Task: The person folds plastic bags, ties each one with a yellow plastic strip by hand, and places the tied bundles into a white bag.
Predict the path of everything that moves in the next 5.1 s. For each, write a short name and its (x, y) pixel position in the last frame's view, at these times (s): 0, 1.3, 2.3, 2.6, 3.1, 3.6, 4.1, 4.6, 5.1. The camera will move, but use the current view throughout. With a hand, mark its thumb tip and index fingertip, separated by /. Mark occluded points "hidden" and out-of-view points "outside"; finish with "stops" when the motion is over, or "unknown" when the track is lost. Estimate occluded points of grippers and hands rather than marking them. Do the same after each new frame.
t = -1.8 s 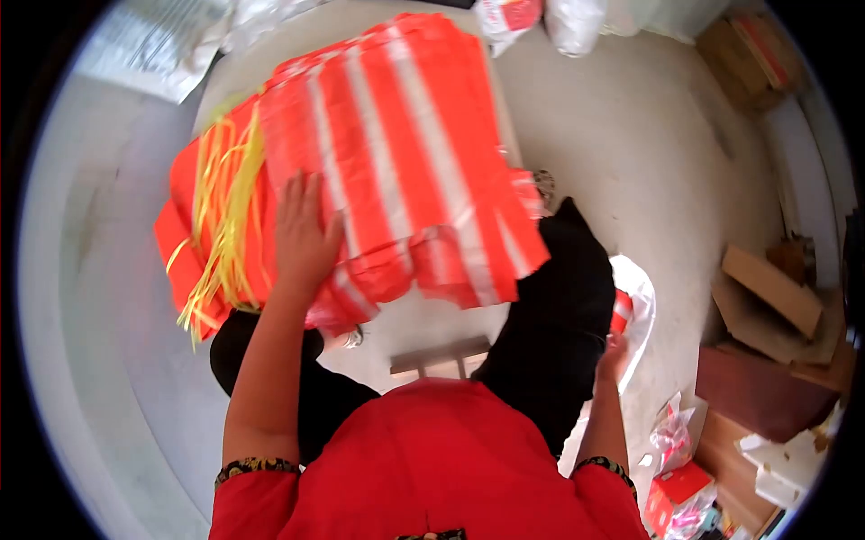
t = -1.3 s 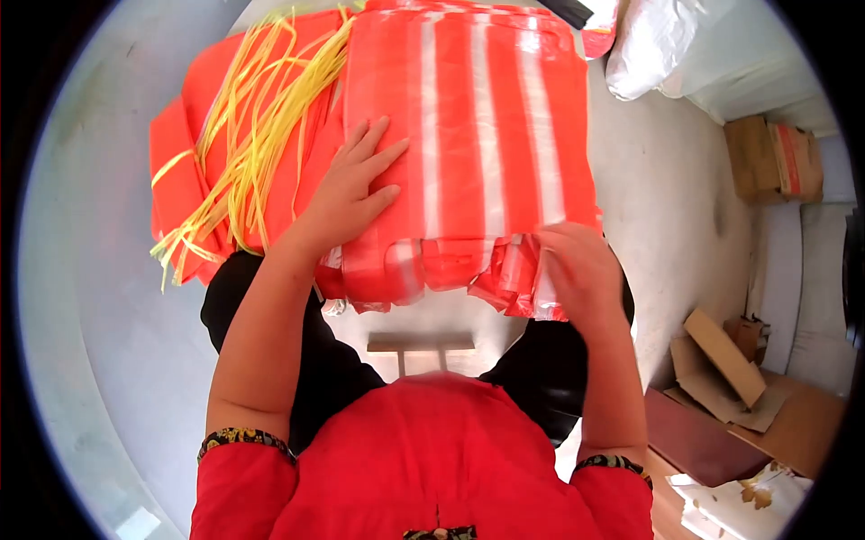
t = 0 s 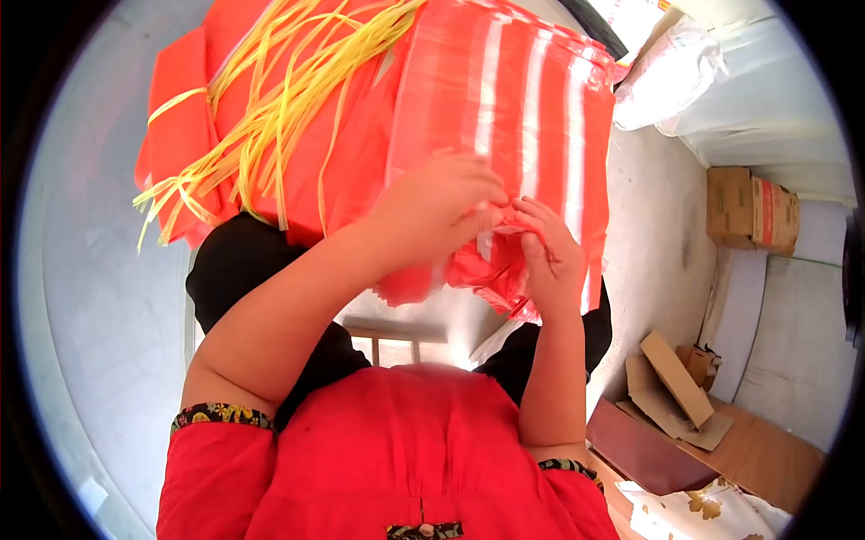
left hand: (492, 215)/(496, 201) (375, 178)/(381, 144) (464, 215)/(465, 203) (429, 204)/(438, 183) (375, 149)/(382, 121) (374, 134)/(380, 117) (399, 198)/(397, 150) (378, 236)/(404, 217) (379, 224)/(388, 225)
right hand: (518, 237)/(516, 211) (493, 252)/(495, 242) (504, 265)/(510, 261) (508, 275)/(506, 274) (529, 260)/(526, 250) (567, 230)/(560, 227) (550, 232)/(542, 231) (428, 257)/(421, 231) (401, 281)/(397, 275)

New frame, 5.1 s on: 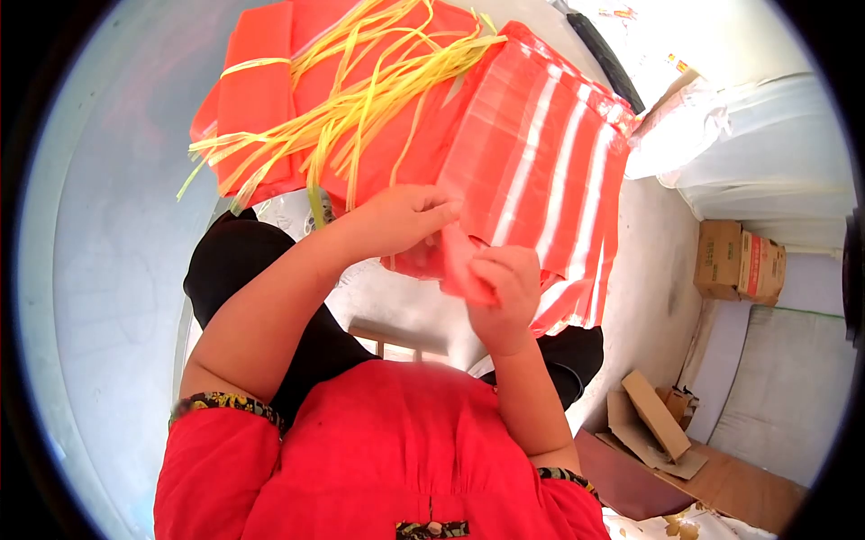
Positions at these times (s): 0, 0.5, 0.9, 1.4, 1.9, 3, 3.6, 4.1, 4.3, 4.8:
red and white striped plastic bag: (530, 173) (542, 166) (545, 168) (546, 171) (550, 169) (552, 170) (550, 158) stops
left hand: (454, 218)/(455, 222) (472, 206)/(465, 195) (496, 211)/(504, 204) (503, 248)/(518, 243) (512, 254)/(527, 245) (504, 256)/(523, 252) (512, 261)/(518, 254) (510, 264)/(517, 259) (518, 259)/(524, 253) (528, 239)/(523, 233)
right hand: (466, 268)/(472, 259) (546, 238)/(560, 218) (534, 245)/(542, 231) (529, 284)/(531, 270) (556, 265)/(559, 254) (588, 301)/(608, 269) (564, 235)/(561, 214) (538, 239)/(546, 211) (537, 237)/(544, 212) (552, 261)/(556, 244)

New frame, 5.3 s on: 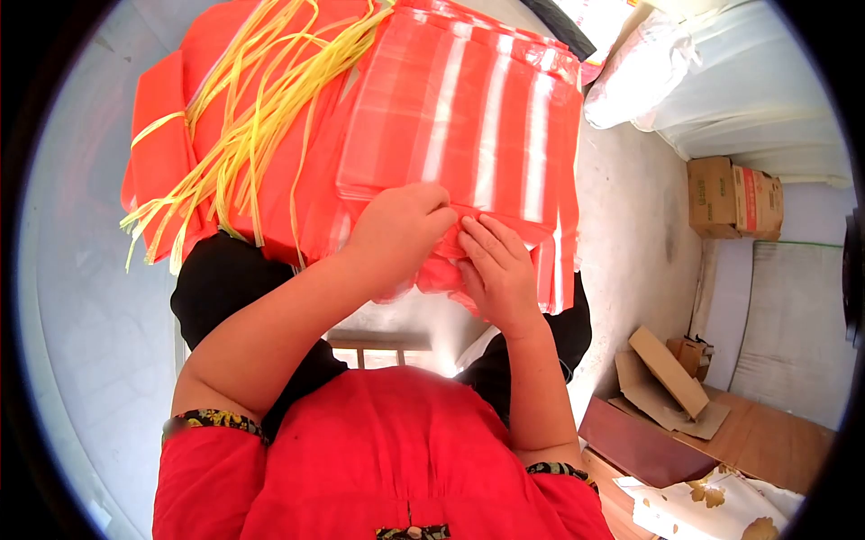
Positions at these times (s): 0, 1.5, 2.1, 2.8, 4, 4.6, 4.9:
red and white striped plastic bag: (459, 128) (444, 159) (457, 163) (463, 192) (459, 182) (466, 151) (450, 144)
left hand: (436, 234)/(442, 217) (371, 197)/(374, 162) (377, 225)/(411, 179) (365, 186)/(365, 178) (379, 214)/(414, 161) (374, 148)/(371, 93) (411, 167)/(441, 119)
right hand: (466, 261)/(464, 236) (491, 188)/(499, 199) (513, 246)/(502, 212) (568, 225)/(567, 222) (509, 237)/(509, 176) (554, 173)/(570, 143) (451, 179)/(450, 121)

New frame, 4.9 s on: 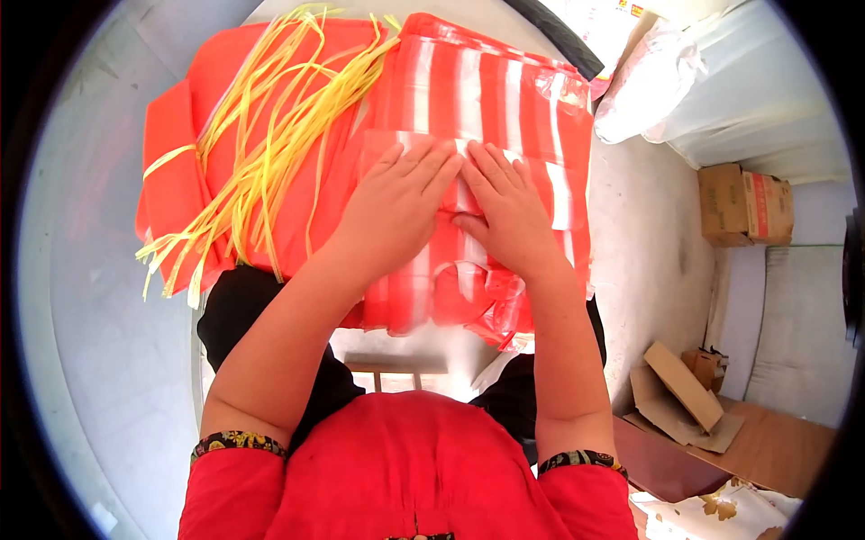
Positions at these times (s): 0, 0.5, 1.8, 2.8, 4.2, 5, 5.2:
red and white striped plastic bag: (462, 182) (474, 184) (456, 215) (460, 221) (450, 209) (458, 204) (456, 202)
left hand: (425, 206)/(453, 157) (398, 198)/(416, 166) (401, 236)/(443, 205) (423, 271)/(436, 217) (434, 278)/(449, 244) (434, 315)/(456, 264) (432, 327)/(453, 270)
right hand: (464, 216)/(462, 159) (566, 209)/(559, 179) (486, 218)/(492, 194) (514, 213)/(524, 177) (423, 228)/(414, 188) (457, 136)/(477, 103) (452, 134)/(474, 103)

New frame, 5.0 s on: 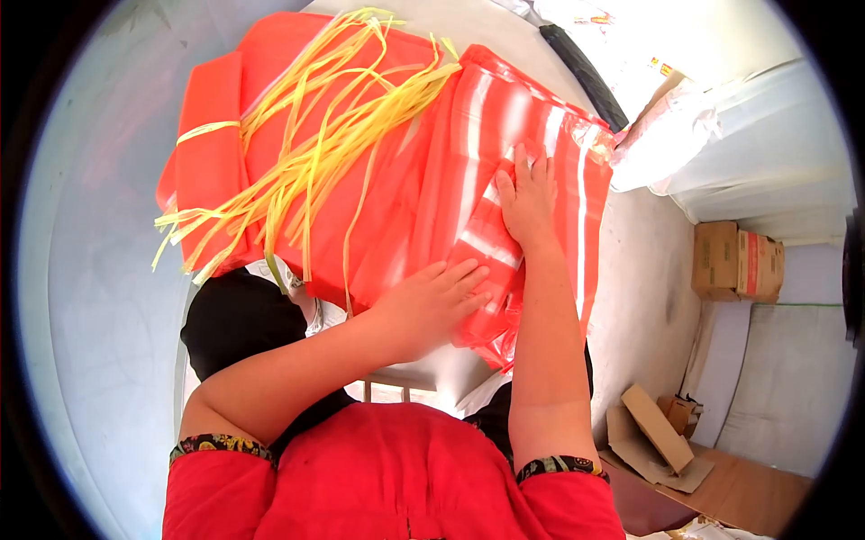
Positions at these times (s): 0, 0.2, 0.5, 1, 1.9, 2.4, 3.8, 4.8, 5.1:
red and white striped plastic bag: (492, 236) (491, 233) (492, 236) (493, 238) (503, 252) (472, 256) (464, 254) (456, 261) (456, 261)
yellow plastic strip: hidden hidden hidden hidden (357, 182) (451, 217) (481, 207) (478, 217) (466, 222)
left hand: (456, 334)/(484, 291) (453, 345)/(481, 296) (447, 354)/(479, 297) (460, 343)/(477, 306) (352, 173)/(355, 161) (465, 242)/(472, 250) (445, 238)/(442, 213) (454, 230)/(458, 216) (454, 222)/(449, 216)
right hand: (498, 172)/(520, 145) (495, 170)/(517, 144) (498, 181)/(538, 149) (489, 223)/(545, 184) (513, 219)/(536, 195) (489, 230)/(527, 195) (492, 218)/(475, 196) (463, 221)/(454, 221) (464, 242)/(474, 220)

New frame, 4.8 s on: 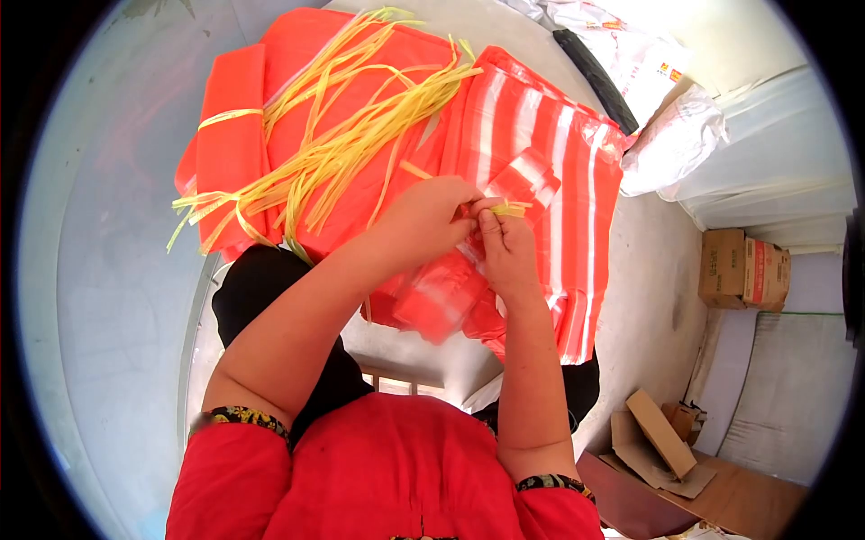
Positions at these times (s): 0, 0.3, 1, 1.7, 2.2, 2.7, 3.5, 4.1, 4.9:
yellow plastic strip: (495, 208) (483, 212) (493, 230) (482, 229) (477, 225) (496, 223) (485, 215) (482, 224) (481, 231)
left hand: (472, 219)/(475, 206) (472, 212)/(467, 206) (473, 221)/(473, 216) (464, 219)/(438, 207) (467, 212)/(451, 207) (486, 229)/(492, 212) (472, 221)/(466, 219) (473, 220)/(467, 216) (466, 217)/(461, 208)
right hand: (480, 211)/(471, 212) (481, 231)/(490, 211) (489, 232)/(487, 234) (509, 245)/(507, 240) (490, 217)/(481, 227) (484, 224)/(476, 217) (485, 227)/(486, 209) (484, 231)/(483, 215) (506, 261)/(530, 227)

